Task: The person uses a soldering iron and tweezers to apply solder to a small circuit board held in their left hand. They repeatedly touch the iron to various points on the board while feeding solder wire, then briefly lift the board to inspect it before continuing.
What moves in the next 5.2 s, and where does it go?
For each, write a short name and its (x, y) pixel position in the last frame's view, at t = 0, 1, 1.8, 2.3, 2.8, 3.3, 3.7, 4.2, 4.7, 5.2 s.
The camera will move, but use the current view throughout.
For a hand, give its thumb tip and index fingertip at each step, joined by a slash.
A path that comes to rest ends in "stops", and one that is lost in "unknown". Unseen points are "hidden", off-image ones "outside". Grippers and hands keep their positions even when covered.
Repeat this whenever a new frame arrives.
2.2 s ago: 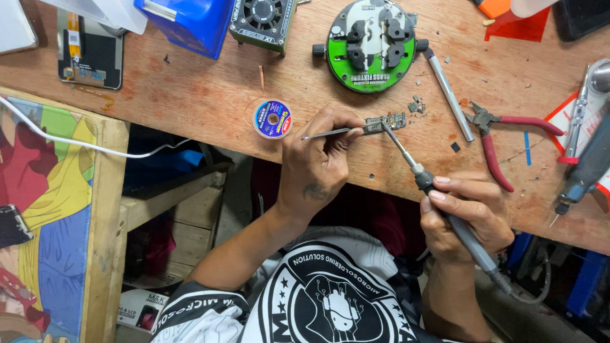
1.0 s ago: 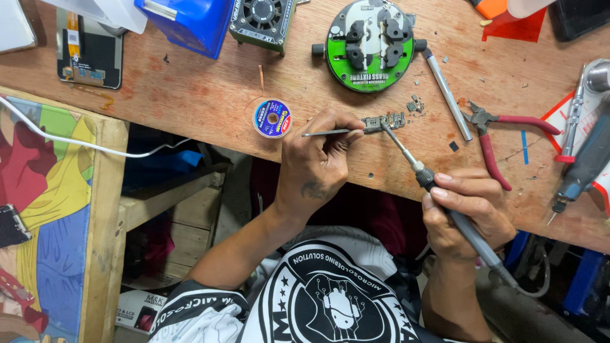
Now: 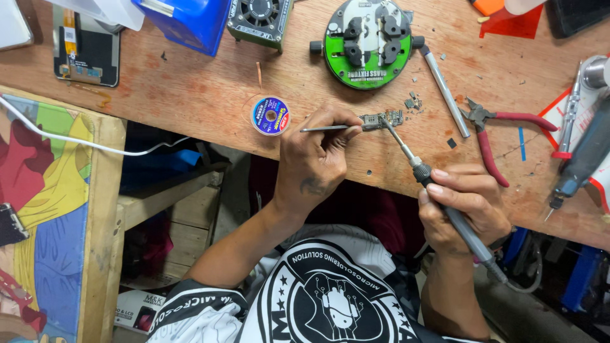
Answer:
grey soldering iron: (440, 197) (441, 199) (439, 201) (436, 198) (445, 209) (453, 201) (474, 189) (477, 188) (486, 178) (486, 179)
metal tweezers: (334, 128) (335, 127) (335, 126) (335, 127) (334, 128) (335, 132) (336, 134) (338, 134) (348, 130) (348, 130)
left hand: (357, 126)/(352, 122) (357, 125)/(353, 123) (358, 124)/(354, 122) (357, 125)/(353, 123) (358, 126)/(353, 124) (360, 130)/(353, 125) (361, 130)/(355, 123) (364, 130)/(357, 123) (369, 127)/(364, 118) (372, 128)/(365, 120)
right hand: (423, 190)/(433, 190) (424, 188)/(434, 189) (424, 187)/(433, 189) (419, 188)/(431, 190) (429, 195)/(440, 201) (443, 188)/(454, 189) (471, 174)/(483, 177) (465, 170)/(479, 178) (479, 153)/(490, 161) (476, 158)/(489, 167)

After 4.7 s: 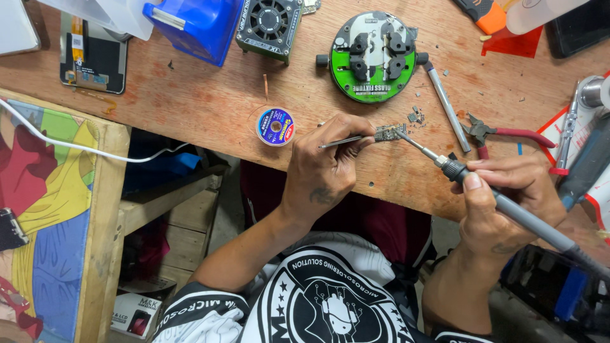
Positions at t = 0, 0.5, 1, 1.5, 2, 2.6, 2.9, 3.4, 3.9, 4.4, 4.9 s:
right hand: (478, 166)/(488, 174) (474, 170)/(487, 179) (473, 168)/(485, 176) (470, 169)/(482, 180) (471, 176)/(481, 186) (468, 176)/(480, 185) (470, 175)/(482, 184) (469, 174)/(482, 183) (470, 175)/(482, 179) (468, 176)/(482, 179) (467, 177)/(477, 188)

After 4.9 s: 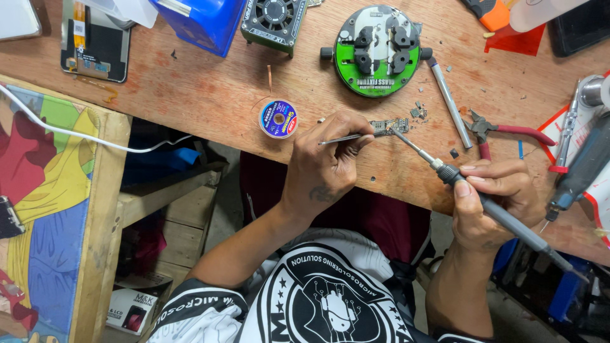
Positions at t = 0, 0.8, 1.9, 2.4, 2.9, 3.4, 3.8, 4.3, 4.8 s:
grey soldering iron: (473, 194) (480, 189) stops
right hand: (466, 176)/(476, 186) (469, 169)/(481, 177) (469, 163)/(482, 177) (471, 167)/(486, 174) (477, 168)/(491, 176) (476, 172)/(492, 175) stops

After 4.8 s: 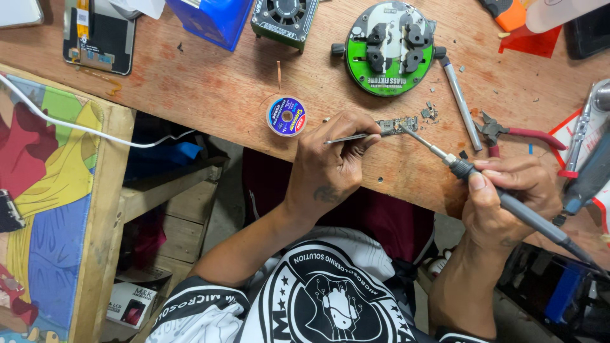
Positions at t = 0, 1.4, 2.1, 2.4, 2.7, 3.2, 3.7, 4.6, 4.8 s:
metal tweezers: (356, 137) (349, 136) (374, 115) (372, 107) (369, 106) (364, 102) (337, 104) (337, 119) (338, 120)
left hand: (376, 135)/(371, 130) (372, 133)/(365, 128) (395, 118)/(391, 110) (395, 110)/(390, 108) (391, 107)/(388, 105) (385, 105)/(384, 106) (365, 110)/(364, 111) (365, 119)/(360, 120) (364, 120)/(360, 121)

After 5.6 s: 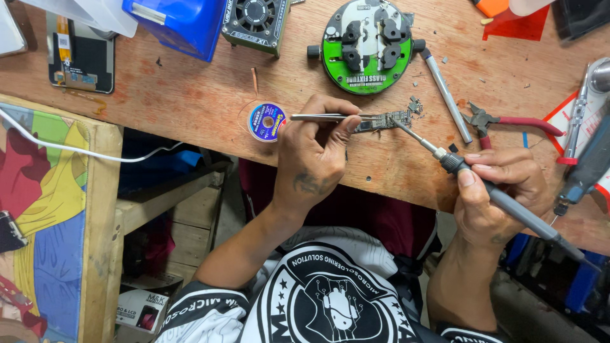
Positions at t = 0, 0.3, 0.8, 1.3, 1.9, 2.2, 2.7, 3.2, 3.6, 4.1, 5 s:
grey soldering iron: (478, 184) (477, 187) (476, 187) (491, 183) (554, 170) (593, 161) (510, 165) (504, 167) (493, 177) (487, 179) (475, 185)
metal tweezers: (333, 117) (336, 121) (337, 120) (335, 120) (332, 121) (334, 121) (344, 126) (345, 128) (345, 128) (343, 124) (338, 123)
left hand: (359, 115)/(352, 113) (361, 120)/(356, 118) (362, 120)/(356, 120) (361, 118)/(356, 118) (360, 118)/(353, 112) (362, 119)/(354, 113) (369, 124)/(361, 119) (368, 126)/(361, 121) (367, 126)/(361, 121) (363, 124)/(359, 120) (360, 121)/(357, 117)
right hand: (467, 170)/(485, 170) (465, 172)/(481, 175) (460, 174)/(478, 176) (486, 170)/(499, 171) outside outside (497, 153)/(538, 163) (490, 158)/(529, 167) (480, 167)/(519, 180) (471, 166)/(510, 178) (457, 171)/(498, 184)

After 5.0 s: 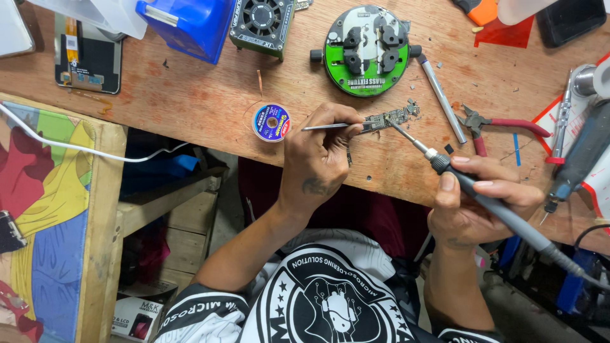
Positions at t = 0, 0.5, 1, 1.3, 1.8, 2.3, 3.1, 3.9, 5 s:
grey soldering iron: (469, 186) (528, 184) (525, 172) (508, 163) (510, 141) (508, 143) (508, 143) (503, 145) (501, 152)
right hand: (452, 172)/(491, 184) (531, 183)/(533, 177) (545, 178)/(521, 173) (507, 154)/(507, 157) (508, 121)/(507, 138) (507, 120)/(508, 139) (500, 124)/(507, 137) (499, 123)/(504, 140) (496, 133)/(503, 144)

